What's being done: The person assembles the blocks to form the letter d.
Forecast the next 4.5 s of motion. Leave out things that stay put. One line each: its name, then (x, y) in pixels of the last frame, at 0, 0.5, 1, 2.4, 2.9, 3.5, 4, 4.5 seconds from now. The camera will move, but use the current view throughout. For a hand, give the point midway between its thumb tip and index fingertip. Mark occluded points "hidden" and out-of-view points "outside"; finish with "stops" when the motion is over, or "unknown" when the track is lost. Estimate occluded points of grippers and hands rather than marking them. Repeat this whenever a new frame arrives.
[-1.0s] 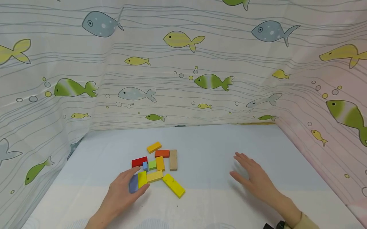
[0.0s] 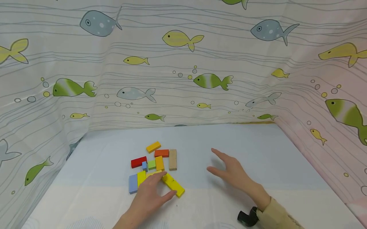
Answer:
long yellow block: (173, 185) (174, 185) (175, 185) (174, 189) (174, 189) (175, 189) (178, 189) (184, 188)
plain wooden block: (173, 159) (173, 159) (173, 159) (173, 159) (172, 159) (173, 160) (179, 159) (190, 158)
left hand: (169, 184) (169, 187) (172, 187) (170, 188) (170, 188) (170, 188) (173, 188) (180, 187)
right hand: (206, 159) (194, 160) (185, 160) (170, 159) (170, 160) (171, 161) (176, 159) (188, 158)

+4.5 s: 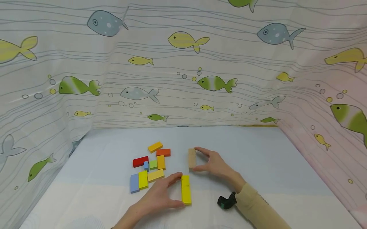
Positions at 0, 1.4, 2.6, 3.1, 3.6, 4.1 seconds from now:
long yellow block: (186, 190) (217, 190) (232, 187) (233, 185) stops
plain wooden block: (192, 159) (220, 159) (229, 160) stops
left hand: (181, 188) (213, 189) (226, 187) (228, 185) stops
right hand: (190, 159) (219, 159) (228, 160) unknown

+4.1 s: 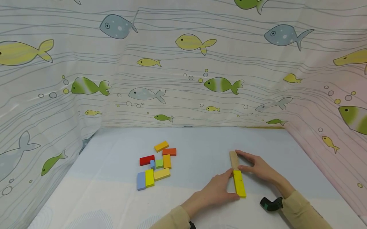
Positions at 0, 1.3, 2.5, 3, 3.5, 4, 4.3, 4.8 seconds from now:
left hand: (234, 184) (234, 183) (216, 178) (200, 164) (183, 154) (163, 149) (153, 149) (141, 158)
right hand: (234, 160) (235, 172) stops

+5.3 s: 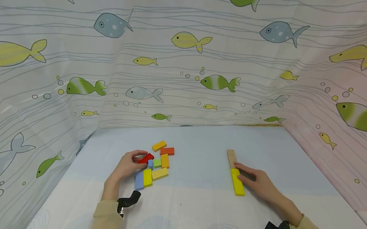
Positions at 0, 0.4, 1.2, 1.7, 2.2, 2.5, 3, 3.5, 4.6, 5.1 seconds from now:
red block: (146, 159) (146, 162) (145, 155) (163, 150) (192, 154) (203, 155) (211, 154) (216, 151) (220, 146) (224, 142)
left hand: (143, 160) (143, 163) (141, 155) (159, 151) (189, 153) (199, 155) (209, 154) (212, 151) (215, 146) (220, 141)

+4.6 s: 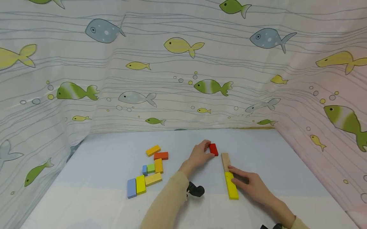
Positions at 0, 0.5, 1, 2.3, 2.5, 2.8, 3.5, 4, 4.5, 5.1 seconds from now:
red block: (213, 149) (218, 145) (222, 146) stops
left hand: (209, 149) (213, 144) (218, 145) (219, 146) (219, 146) (219, 147) (219, 147) (218, 147) (217, 147) (203, 147)

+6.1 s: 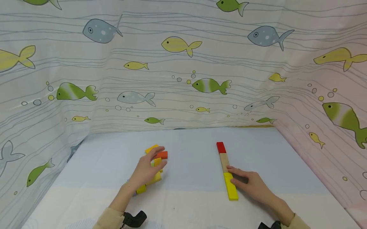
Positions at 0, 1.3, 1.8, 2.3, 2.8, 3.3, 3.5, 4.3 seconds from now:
large blue block: (131, 187) (131, 187) (132, 185) (131, 184) (130, 182) (130, 179) (131, 177) (138, 168)
left hand: (161, 156) (131, 178) (129, 181) (127, 182) (126, 179) (126, 177) (127, 176) (134, 167)

